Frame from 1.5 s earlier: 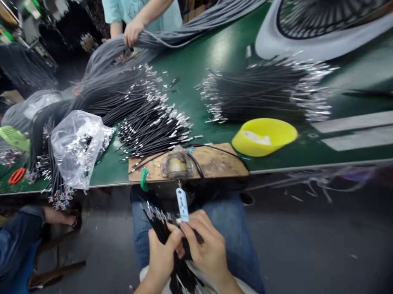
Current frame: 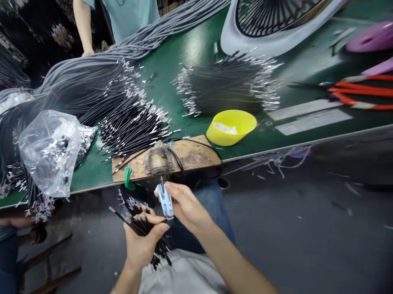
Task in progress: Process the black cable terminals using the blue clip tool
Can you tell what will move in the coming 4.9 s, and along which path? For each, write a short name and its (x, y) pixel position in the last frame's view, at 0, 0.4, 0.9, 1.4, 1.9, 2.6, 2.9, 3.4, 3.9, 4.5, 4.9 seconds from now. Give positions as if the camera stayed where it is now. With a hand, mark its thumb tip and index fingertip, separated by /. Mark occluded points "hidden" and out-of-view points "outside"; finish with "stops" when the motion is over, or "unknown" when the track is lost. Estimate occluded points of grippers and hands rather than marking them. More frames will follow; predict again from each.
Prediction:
bundle of black cables: (146, 231) (148, 232) (153, 236) (157, 246) (157, 249) (149, 237) (148, 237) (151, 236) (153, 241) (157, 247) (156, 248)
left hand: (165, 221)/(165, 223) (168, 221)/(169, 225) (174, 228)/(177, 231) (164, 220)/(162, 228) (166, 224)/(166, 235) (170, 227)/(168, 229) (166, 227)/(161, 228) (169, 225)/(166, 227) (168, 229)/(167, 232) (161, 225)/(164, 236) (167, 226)/(169, 242)
right hand: (163, 182)/(156, 197) (181, 181)/(168, 196) (162, 217)/(163, 228) (171, 214)/(167, 225) (170, 218)/(168, 219) (170, 214)/(167, 222) (165, 182)/(159, 194) (177, 187)/(167, 192) (163, 215)/(167, 227) (167, 221)/(164, 222) (172, 222)/(169, 231)

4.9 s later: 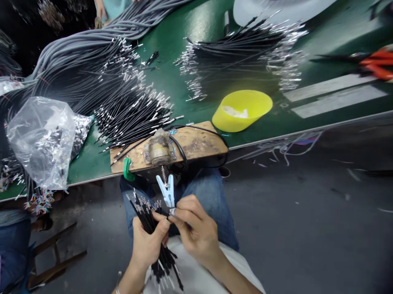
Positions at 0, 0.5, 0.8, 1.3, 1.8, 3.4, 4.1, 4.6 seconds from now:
bundle of black cables: (156, 238) (149, 228) (148, 224) (149, 228) (156, 236) (150, 229) (151, 229) (154, 232)
left hand: (167, 217)/(169, 232) (172, 221)/(170, 225) (167, 215)/(165, 217) (168, 220)/(163, 216) (169, 221)/(168, 227) (172, 221)/(171, 225) (169, 216)/(168, 221) (171, 222)/(172, 227)
right hand: (172, 213)/(169, 222) (169, 190)/(168, 198) (169, 177)/(154, 185) (181, 190)/(174, 190) (167, 210)/(171, 224) (172, 189)/(166, 197) (183, 177)/(169, 185) (167, 210)/(169, 222)

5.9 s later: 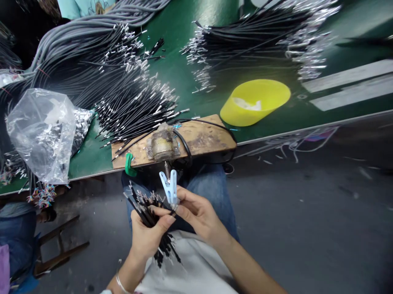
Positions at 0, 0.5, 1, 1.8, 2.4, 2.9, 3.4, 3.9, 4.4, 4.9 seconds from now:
bundle of black cables: (152, 222) (153, 223) (155, 226) (149, 222) (151, 225) (155, 231) (156, 232) (158, 231) (152, 222) (152, 223)
right hand: (174, 204)/(172, 211) (175, 199)/(175, 199) (177, 207)/(172, 203) (170, 171)/(159, 186) (187, 182)/(177, 188) (170, 204)/(171, 216) (173, 208)/(172, 210) (174, 210)/(175, 218) (173, 170)/(156, 176) (185, 175)/(172, 184)

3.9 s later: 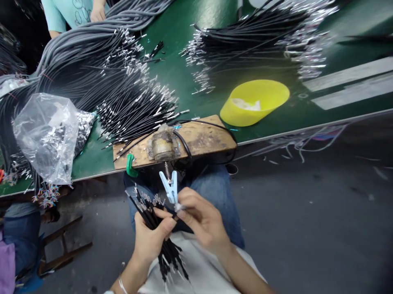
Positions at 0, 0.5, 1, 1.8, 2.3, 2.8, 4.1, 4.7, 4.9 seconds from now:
bundle of black cables: (158, 230) (153, 222) (153, 222) (159, 234) (159, 229) (159, 228) (155, 226) (148, 221) (152, 218)
left hand: (173, 217)/(175, 224) (174, 213)/(170, 216) (172, 212)/(170, 216) (180, 226)/(180, 233) (170, 213)/(175, 226) (177, 219)/(170, 223) (169, 211)/(172, 221) (170, 215)/(167, 216) (172, 207)/(172, 210)
right hand: (175, 210)/(175, 217) (172, 170)/(156, 176) (185, 175)/(172, 184) (174, 205)/(178, 216) (176, 202)/(173, 218) (178, 203)/(176, 213) (172, 206)/(174, 214) (170, 171)/(157, 178) (170, 170)/(157, 180)

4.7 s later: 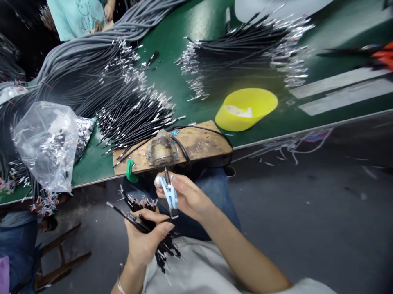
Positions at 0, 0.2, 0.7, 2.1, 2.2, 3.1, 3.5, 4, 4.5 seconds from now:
bundle of black cables: (150, 228) (154, 225) (152, 231) (162, 236) (162, 237) (154, 230) (157, 229) (158, 232) (165, 240)
left hand: (172, 221)/(169, 222) (174, 213)/(174, 215) (169, 217)/(174, 214) (175, 220)/(177, 230) (173, 219)/(178, 230) (177, 225)/(174, 225) (171, 213)/(171, 216) (173, 221)/(178, 218) (181, 222)/(177, 240)
right hand: (170, 177)/(158, 184) (170, 176)/(158, 186) (184, 202)/(186, 210) (177, 209)/(171, 216) (183, 207)/(173, 208) (175, 189)/(177, 196) (172, 174)/(157, 187) (180, 205)/(184, 214) (179, 211)/(181, 228)

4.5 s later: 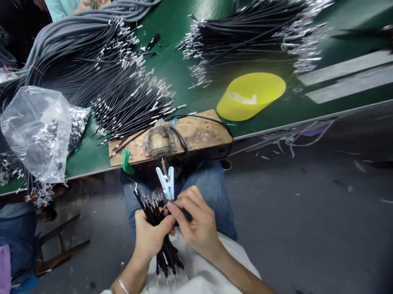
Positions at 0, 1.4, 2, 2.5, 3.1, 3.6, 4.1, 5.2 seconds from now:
bundle of black cables: (159, 229) (152, 225) (148, 218) (149, 223) (153, 229) (153, 226) (154, 226) (144, 214)
left hand: (175, 212)/(172, 229) (172, 212)/(171, 217) (168, 209)/(165, 207) (165, 210)/(166, 205) (169, 215)/(167, 216) (167, 209)/(169, 220) (168, 211)/(170, 220) (167, 203)/(168, 204)
right hand: (174, 202)/(175, 218) (173, 202)/(170, 208) (166, 167)/(154, 178) (179, 180)/(175, 189) (172, 202)/(168, 210) (168, 202)/(166, 203) (173, 204)/(166, 209) (168, 167)/(153, 177)

